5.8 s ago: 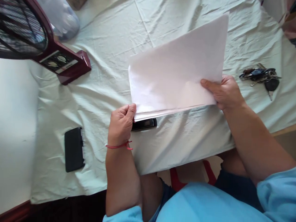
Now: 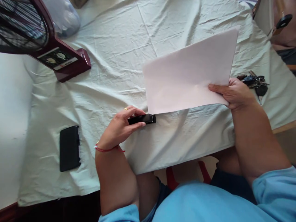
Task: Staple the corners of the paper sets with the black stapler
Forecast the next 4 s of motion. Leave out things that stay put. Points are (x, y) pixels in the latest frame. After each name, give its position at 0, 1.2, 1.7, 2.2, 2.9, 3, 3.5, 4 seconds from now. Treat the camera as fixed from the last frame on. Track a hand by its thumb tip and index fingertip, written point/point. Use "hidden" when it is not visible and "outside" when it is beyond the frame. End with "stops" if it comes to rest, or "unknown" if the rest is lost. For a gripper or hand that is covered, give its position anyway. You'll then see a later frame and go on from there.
stack of white paper sheets: (190, 77) (182, 87) (185, 70) (181, 76) (181, 73) (181, 74) (179, 75) (178, 74)
black stapler: (142, 120) (140, 120) (143, 126) stops
left hand: (146, 122)/(146, 117) (148, 117)/(145, 120) (138, 101)/(135, 101) (143, 105)/(137, 110) (144, 103)/(135, 116) (137, 98)/(132, 113) (134, 96)/(130, 108) (135, 97)/(132, 112)
right hand: (206, 87)/(209, 82) (201, 90)/(204, 89) (203, 83)/(208, 78) (198, 84)/(203, 81) (198, 84)/(204, 80) (197, 85)/(204, 80) (197, 86)/(203, 81) (196, 87)/(202, 82)

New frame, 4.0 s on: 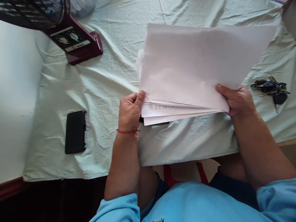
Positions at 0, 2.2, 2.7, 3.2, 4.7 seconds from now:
stack of white paper sheets: (197, 70) (185, 88) (191, 82) (193, 59) (209, 74)
black stapler: (154, 124) (154, 124) (154, 124) (154, 124) (157, 119)
left hand: (149, 88)/(142, 104) (132, 86)/(138, 89) (150, 98)/(147, 97) (147, 89)/(145, 97) (160, 124)/(159, 117)
right hand: (212, 87)/(218, 82) (210, 96)/(218, 85) (206, 97)/(212, 89) (211, 90)/(218, 81) (223, 90)/(228, 83)

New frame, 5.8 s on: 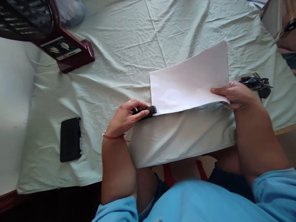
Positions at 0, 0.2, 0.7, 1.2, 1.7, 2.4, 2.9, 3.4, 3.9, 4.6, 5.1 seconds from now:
stack of white paper sheets: (191, 83) (191, 82) (192, 78) (186, 77) (184, 73) (188, 69) (186, 70) (182, 73) (182, 77) (178, 55) (178, 71)
black stapler: (144, 113) (143, 113) (149, 119) stops
left hand: (150, 111)/(149, 110) (150, 111)/(149, 110) (155, 116)/(152, 117) (137, 88)/(143, 98) (146, 95)/(138, 108) (150, 99)/(138, 106) (142, 93)/(134, 103) (142, 93)/(139, 100) (131, 88)/(137, 98) (131, 93)/(123, 93) (131, 91)/(127, 97)
right hand: (208, 93)/(209, 88) (208, 92)/(209, 88) (209, 87)/(212, 85) (206, 88)/(209, 84) (202, 85)/(207, 81) (204, 84)/(211, 81) (202, 86)/(207, 80) (200, 86)/(205, 82) (201, 86)/(205, 81) (204, 87)/(210, 73) unknown

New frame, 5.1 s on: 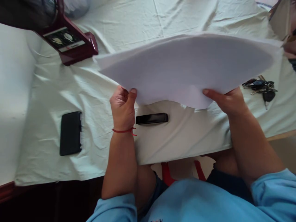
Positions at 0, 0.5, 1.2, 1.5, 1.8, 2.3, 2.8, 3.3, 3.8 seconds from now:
stack of white paper sheets: (185, 69) (180, 91) (186, 70) (189, 58) (187, 72) (200, 77) (206, 79) (205, 82) (201, 85)
black stapler: (152, 118) (152, 118) (152, 118) (152, 118) (152, 118) (152, 118) (154, 118) (149, 112) (149, 116)
left hand: (136, 87)/(131, 93) (135, 89)/(131, 89) (144, 89)/(142, 97) (144, 87)/(143, 100) (150, 91)/(144, 102) (155, 106)/(153, 101) (162, 121)/(163, 114) (157, 114)/(158, 108) (158, 115)/(159, 112)

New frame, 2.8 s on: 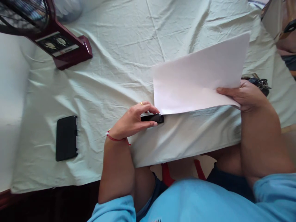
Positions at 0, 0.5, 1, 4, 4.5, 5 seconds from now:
stack of white paper sheets: (201, 79) (200, 82) (196, 84) hidden (203, 69) (195, 66)
black stapler: (150, 120) (144, 114) (144, 117) (149, 118) stops
left hand: (158, 122)/(159, 115) (153, 115)/(154, 110) (153, 116)/(154, 113) unknown

